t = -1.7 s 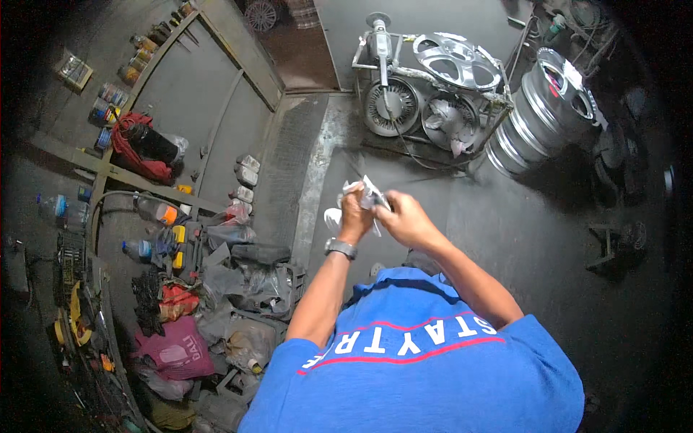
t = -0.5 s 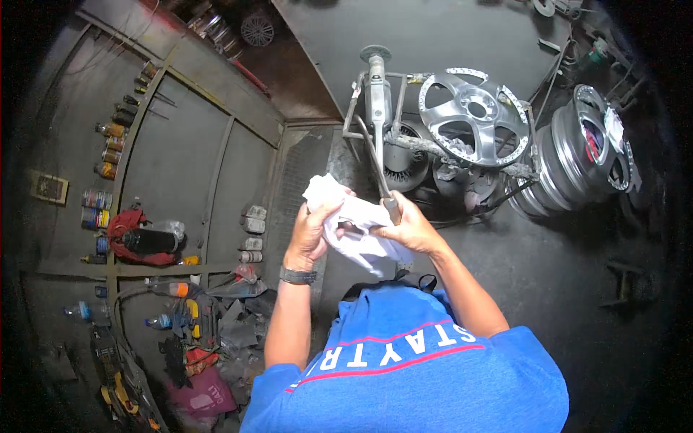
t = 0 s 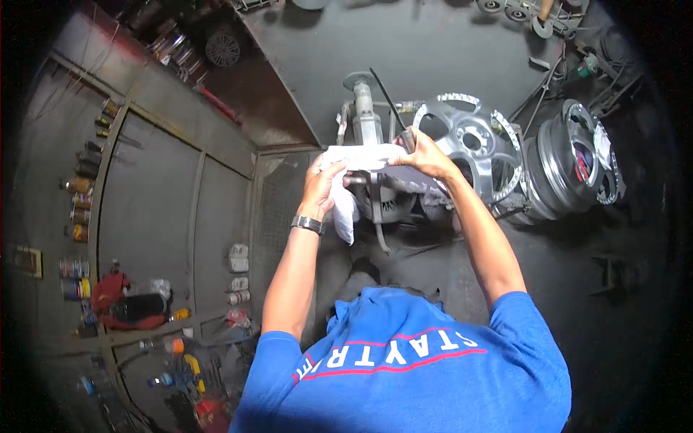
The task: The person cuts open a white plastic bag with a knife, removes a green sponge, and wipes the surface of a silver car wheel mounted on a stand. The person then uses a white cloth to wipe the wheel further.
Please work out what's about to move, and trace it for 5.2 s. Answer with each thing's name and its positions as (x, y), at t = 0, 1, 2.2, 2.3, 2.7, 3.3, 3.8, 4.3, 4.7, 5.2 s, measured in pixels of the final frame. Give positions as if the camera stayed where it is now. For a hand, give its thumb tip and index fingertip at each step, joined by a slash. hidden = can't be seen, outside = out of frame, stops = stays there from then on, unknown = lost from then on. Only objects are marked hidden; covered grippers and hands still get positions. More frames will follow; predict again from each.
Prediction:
long knife with a wooden handle: (398, 121) (339, 139) (247, 391) (261, 388) (327, 343) (375, 424) (417, 384) (437, 410) (447, 413) (447, 411)
white cloth piece: (342, 208) (317, 211) (301, 398) (302, 398) (295, 405) (325, 403) (395, 410) (425, 397) (435, 397) (435, 400)
left hand: (343, 163)/(339, 155) (299, 190)/(313, 176) (273, 391)/(257, 379) (255, 392)/(247, 381) (245, 403)/(244, 394) (310, 391)/(310, 380) (371, 425)/(367, 408) (439, 407)/(417, 390) (443, 396)/(442, 383) (439, 399)/(441, 383)
right hand: (385, 166)/(396, 141) (325, 192)/(340, 175) (271, 403)/(267, 384) (281, 401)/(283, 381) (335, 361)/(347, 341) (387, 432)/(389, 421) (411, 394)/(413, 387) (441, 422)/(442, 407) (448, 424)/(452, 413) (450, 422)/(452, 408)

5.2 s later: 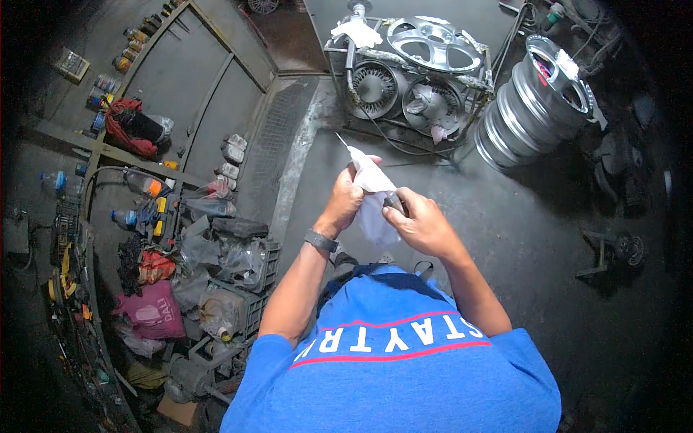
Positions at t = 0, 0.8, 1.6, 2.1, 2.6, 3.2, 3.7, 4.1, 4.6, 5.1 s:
long knife with a wooden handle: (384, 195) (362, 198) (352, 197) (363, 206) (371, 208) (353, 200) (376, 192) (425, 173) (484, 210) (568, 167)
white cloth piece: (374, 189) (356, 187) (360, 198) (360, 197) (363, 191) (355, 192) (376, 191) (376, 217) (321, 212) (366, 171)
left hand: (377, 183)/(380, 162) (370, 192)/(375, 181) (368, 194)/(371, 189) (366, 196)/(367, 201) (368, 190)/(370, 190) (359, 187)/(355, 185) (373, 192)/(374, 190) (389, 212)/(384, 212) (325, 208)/(323, 209) (371, 181)/(373, 180)
right hand: (388, 211)/(394, 203) (365, 222)/(377, 223) (362, 225)/(374, 236) (370, 232)/(386, 239) (374, 228)/(391, 233) (359, 220)/(378, 225) (376, 215)/(390, 223) (416, 174)/(423, 184) (488, 219)/(490, 220) (573, 178)/(578, 176)

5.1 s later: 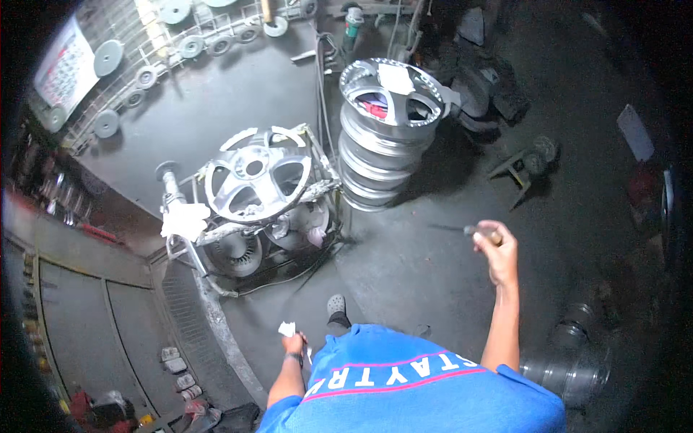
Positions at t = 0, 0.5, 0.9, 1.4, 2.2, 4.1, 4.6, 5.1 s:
long knife with a wooden handle: (466, 231) (511, 176) (519, 96) (467, 28) (427, 15) (422, 53) hidden hidden
white cloth piece: (289, 331) (310, 263) (341, 279) (360, 249) (446, 250) (454, 200) (473, 203) (452, 300)
left hand: (300, 335)/(301, 333) (318, 270)/(317, 272) (353, 279)/(354, 282) (372, 247)/(371, 251) (442, 240)/(442, 239) (456, 198)/(442, 203) (478, 203)/(470, 199) (452, 310)/(445, 311)
right hand: (477, 239)/(481, 228) (526, 160)/(525, 157) (526, 87)/(527, 81) (472, 22)/(477, 19) (428, 8)/(432, 6) (426, 40)/(422, 38) (478, 195)/(469, 202) (425, 282)/(414, 291)

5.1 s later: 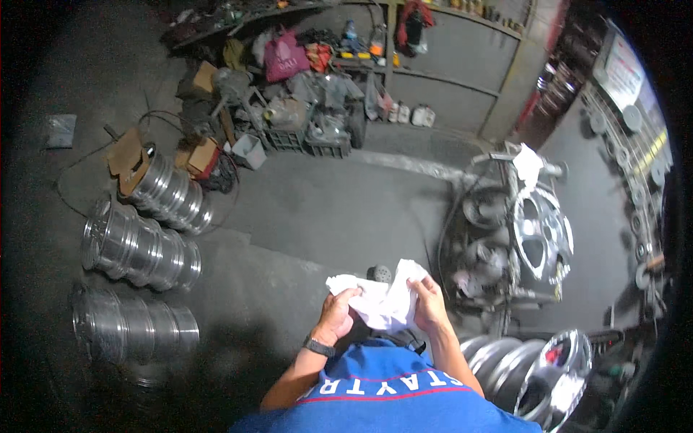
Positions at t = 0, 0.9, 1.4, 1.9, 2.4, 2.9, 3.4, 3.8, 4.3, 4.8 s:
white cloth piece: (363, 298) (311, 144) (281, 73) (299, 36) (352, 44) (377, 63) (384, 61) (386, 69) (367, 104) (347, 147)
white cloth piece: (405, 290) (365, 76) outside outside stops
left hand: (355, 289)/(360, 284) (310, 149)/(309, 142) (281, 73)/(283, 71) (296, 41)/(298, 34) (335, 42)/(336, 41) (365, 62)/(370, 55) (371, 52)/(371, 51) (387, 47)/(388, 51) (382, 95)/(385, 99) (365, 138)/(369, 152)
right hand: (409, 281)/(407, 269) (361, 60)/(362, 57) outside (321, 39)/(311, 50) (371, 41)/(375, 39) (395, 58)/(401, 54) (415, 65)/(419, 66) (416, 74)/(416, 81) (375, 107)/(380, 111) (359, 148)/(365, 150)

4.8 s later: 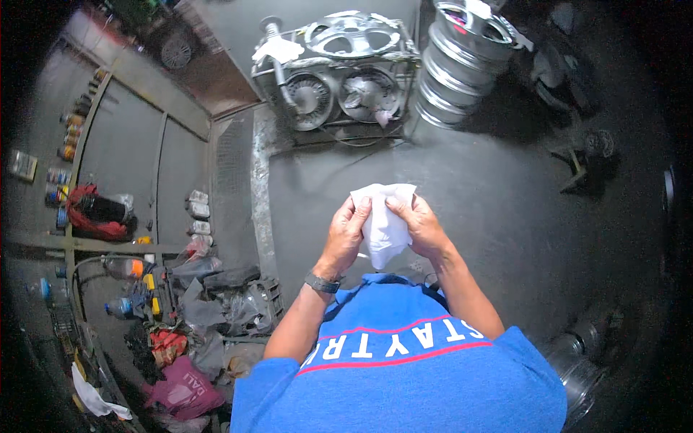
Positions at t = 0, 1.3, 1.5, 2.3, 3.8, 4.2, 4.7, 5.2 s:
white cloth piece: (383, 222) (565, 121) (558, 94) (555, 45) (522, 29) (528, 29) (542, 59) (576, 121)
translucent spray bottle with a black trigger: hidden hidden hidden hidden hidden hidden outside (550, 33)
left hand: (366, 200)/(376, 193) (567, 102)/(562, 104) (555, 77)/(552, 81) (550, 38)/(550, 41) (525, 25)/(520, 31) (530, 26)/(525, 30) (545, 58)/(540, 61) (584, 128)/(576, 128)
right hand: (391, 200)/(380, 196) (579, 132)/(562, 121) (562, 100)/(558, 96) (557, 46)/(554, 45) outside outside outside (552, 27)/(540, 19)

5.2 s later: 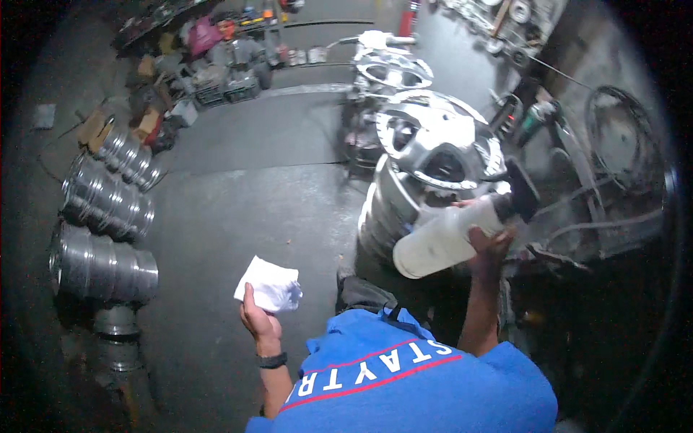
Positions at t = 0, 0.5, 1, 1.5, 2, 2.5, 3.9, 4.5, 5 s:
white cloth piece: (270, 285) (217, 234) (204, 146) (230, 47) (271, 30) (308, 21) (328, 41) (331, 40) (317, 30)
translucent spray bottle with a black trigger: (455, 233) (287, 138) (276, 88) (298, 48) (346, 45) (355, 60) (354, 53) (342, 34) (304, 15)
left hand: (247, 284)/(258, 277) (198, 232)/(207, 229) (190, 140)/(198, 143) (223, 40)/(228, 44) (266, 24)/(269, 28) (306, 17)/(309, 21) (353, 55)/(358, 52) (341, 33)/(342, 34) (312, 14)/(316, 16)
right hand: (469, 228)/(481, 201) (281, 141)/(288, 125) (271, 84)/(283, 81) (301, 40)/(311, 44) (345, 42)/(352, 48) (354, 58)/(362, 62) (330, 39)/(332, 45) (332, 37)/(334, 42) (321, 27)/(323, 31)

